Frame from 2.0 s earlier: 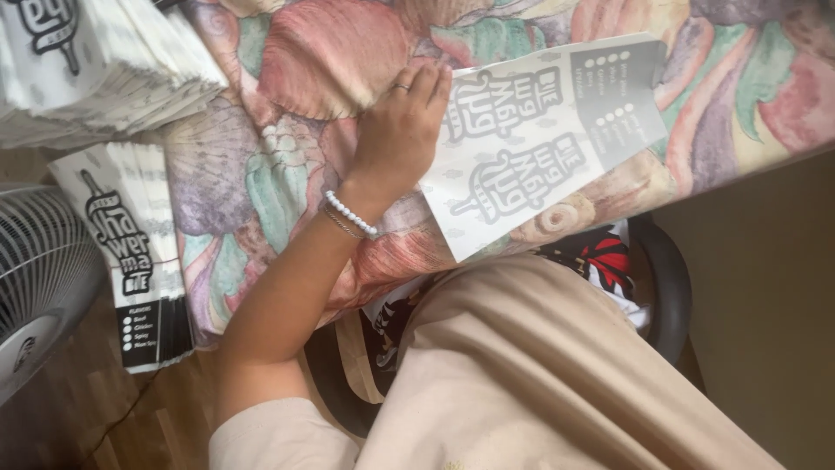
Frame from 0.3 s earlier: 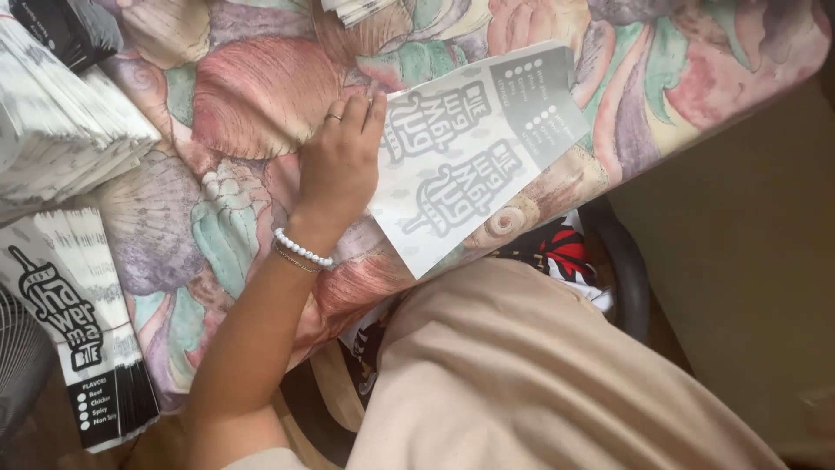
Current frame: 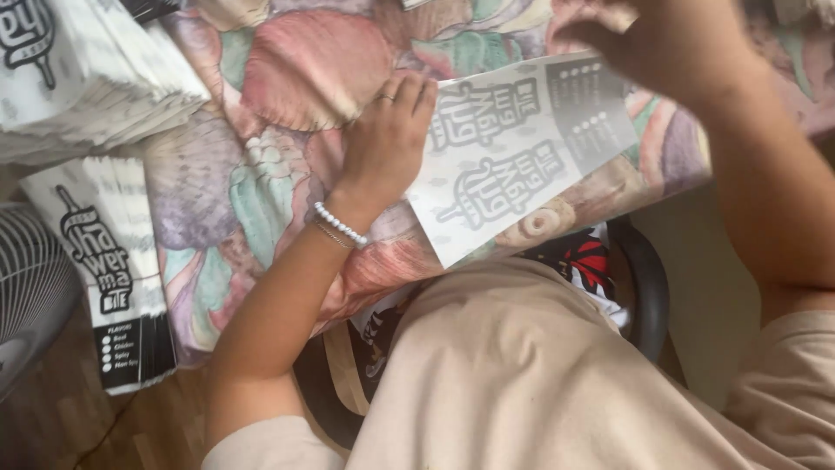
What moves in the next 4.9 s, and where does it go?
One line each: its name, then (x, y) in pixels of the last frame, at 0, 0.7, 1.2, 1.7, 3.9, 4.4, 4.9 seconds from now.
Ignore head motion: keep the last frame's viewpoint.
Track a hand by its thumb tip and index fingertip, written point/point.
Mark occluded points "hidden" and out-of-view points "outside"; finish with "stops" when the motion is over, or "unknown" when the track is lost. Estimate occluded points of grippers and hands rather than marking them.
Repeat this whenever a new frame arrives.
left hand: (415, 113)/(433, 80) (411, 110)/(436, 77) (420, 120)/(456, 84) (436, 127)/(467, 80) (447, 119)/(475, 80) stops
right hand: (557, 30)/(569, 20) (600, 58)/(565, 70) (586, 74)/(552, 71) (584, 77)/(519, 82) unknown

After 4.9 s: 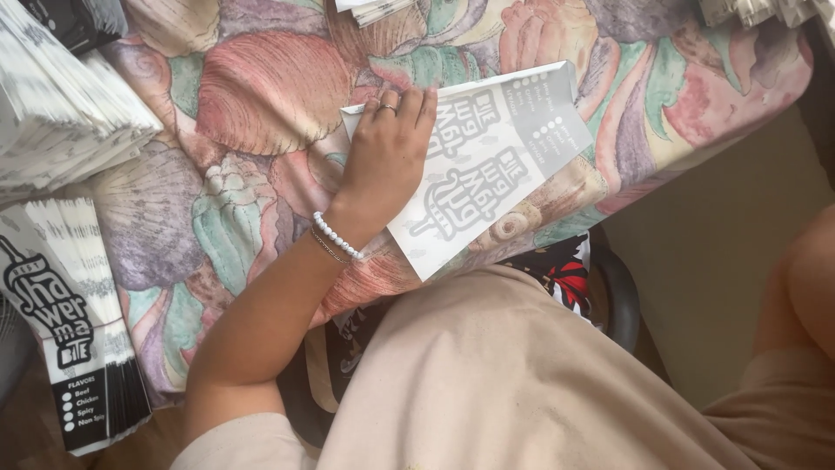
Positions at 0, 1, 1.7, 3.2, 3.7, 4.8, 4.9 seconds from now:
printed shawarma paper wrapper: (472, 159) (480, 161) (483, 161) (507, 112) (515, 120) stops
left hand: (408, 129)/(430, 90) (402, 126)/(435, 91) (483, 122)/(468, 81) (396, 89)/(400, 80) (421, 152)/(426, 147) (406, 165)/(421, 154) (408, 164)/(423, 157)
right hand: (706, 70)/(701, 55) (467, 120)/(452, 97) (558, 73)/(559, 42) (522, 88)/(520, 71) (487, 186)/(473, 170) (503, 156)/(487, 154) (515, 149)/(501, 149)

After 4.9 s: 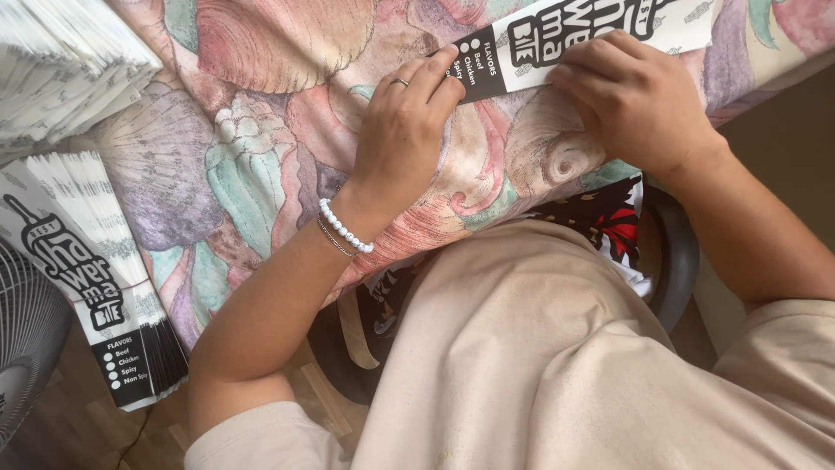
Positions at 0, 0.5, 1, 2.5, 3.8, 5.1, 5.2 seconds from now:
printed shawarma paper wrapper: (574, 35) (590, 27) (595, 24) (600, 7) (660, 3) outside outside
left hand: (440, 98)/(458, 88) (425, 97)/(459, 95) (421, 106)/(455, 96) (434, 106)/(481, 73) (445, 111)/(516, 80) (468, 91)/(493, 74) (460, 90)/(483, 88)
right hand: (570, 74)/(553, 75) (604, 68)/(596, 66) (542, 86)/(535, 81) (610, 54)/(562, 39) (662, 56)/(643, 59) (523, 1)/(503, 17) outside

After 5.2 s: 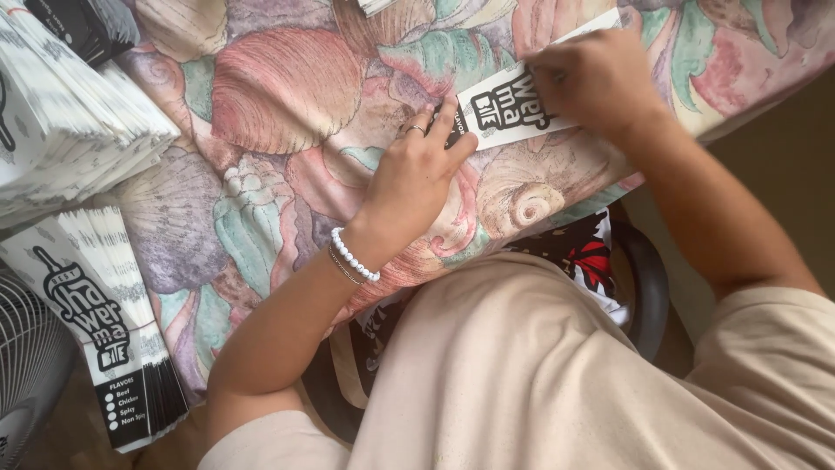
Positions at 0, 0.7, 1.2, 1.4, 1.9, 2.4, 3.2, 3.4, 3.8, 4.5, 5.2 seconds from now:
printed shawarma paper wrapper: (538, 91) (539, 97) (546, 91) (546, 93) (621, 81) (629, 57) outside outside stops
left hand: (436, 152)/(455, 150) (435, 144)/(471, 123) (447, 143)/(467, 140) (477, 102)/(470, 75) (512, 84)/(508, 88) (466, 78)/(464, 84) (431, 21)/outside (406, 9)/outside outside outside outside
right hand: (543, 52)/(517, 60) (600, 128)/(565, 126) (591, 120)/(569, 120) (604, 122)/(569, 127) (513, 90)/(527, 92) (734, 66)/outside outside outside outside outside outside

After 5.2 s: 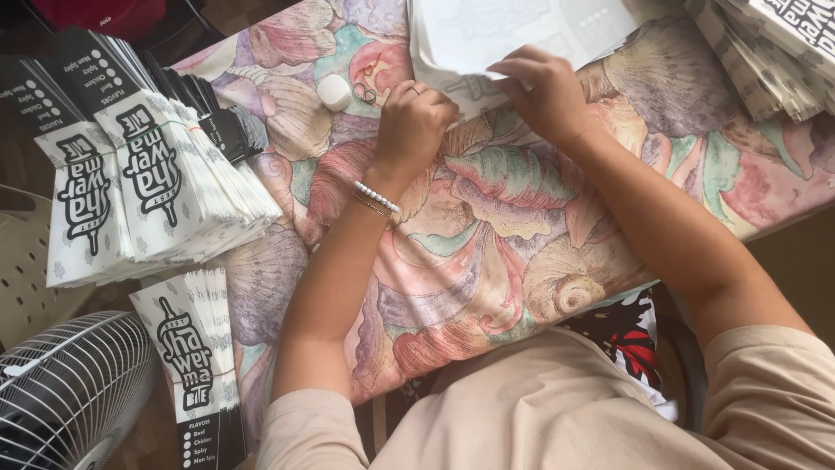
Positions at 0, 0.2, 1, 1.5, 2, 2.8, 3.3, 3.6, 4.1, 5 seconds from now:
printed shawarma wrapper sheets: (515, 26) (508, 34) (490, 69) (536, 181) (569, 174) (577, 177) (568, 181) (573, 179) (552, 183) (555, 265)
left hand: (462, 115)/(456, 112) (455, 99)/(452, 101) (454, 102)/(451, 81) (465, 156)/(469, 137) (476, 185)/(475, 167) (486, 197)/(486, 182) (481, 195)/(486, 178) (481, 193)/(485, 178) (484, 198)/(490, 186) (488, 285)/(487, 275)
right hand: (499, 73)/(491, 72) (483, 90)/(474, 77) (534, 33)/(552, 63) (583, 180)/(647, 111) (650, 163)/(725, 108) (638, 175)/(706, 117) (629, 176)/(691, 124) (630, 177)/(683, 124) (598, 120)/(620, 104) (572, 160)/(569, 170)

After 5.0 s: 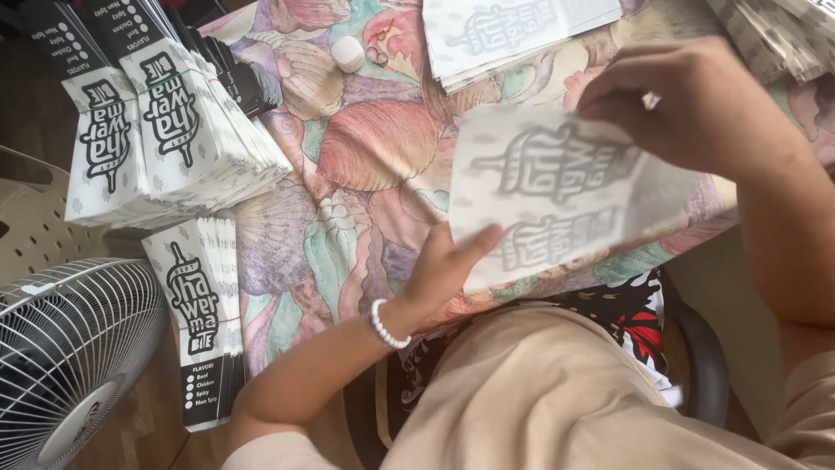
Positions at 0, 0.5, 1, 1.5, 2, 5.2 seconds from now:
printed shawarma wrapper sheets: (568, 189) (527, 210) (532, 209) (524, 215) (526, 209) (540, 194)
left hand: (498, 228)/(497, 227) (453, 157)/(456, 147) (442, 154)/(455, 143) (446, 160)/(447, 159) (446, 159)/(444, 160) (470, 174)/(486, 140)
right hand: (586, 103)/(582, 114) (501, 134)/(498, 143) (515, 139)/(508, 144) (523, 144)/(483, 153) (514, 138)/(466, 150) unknown

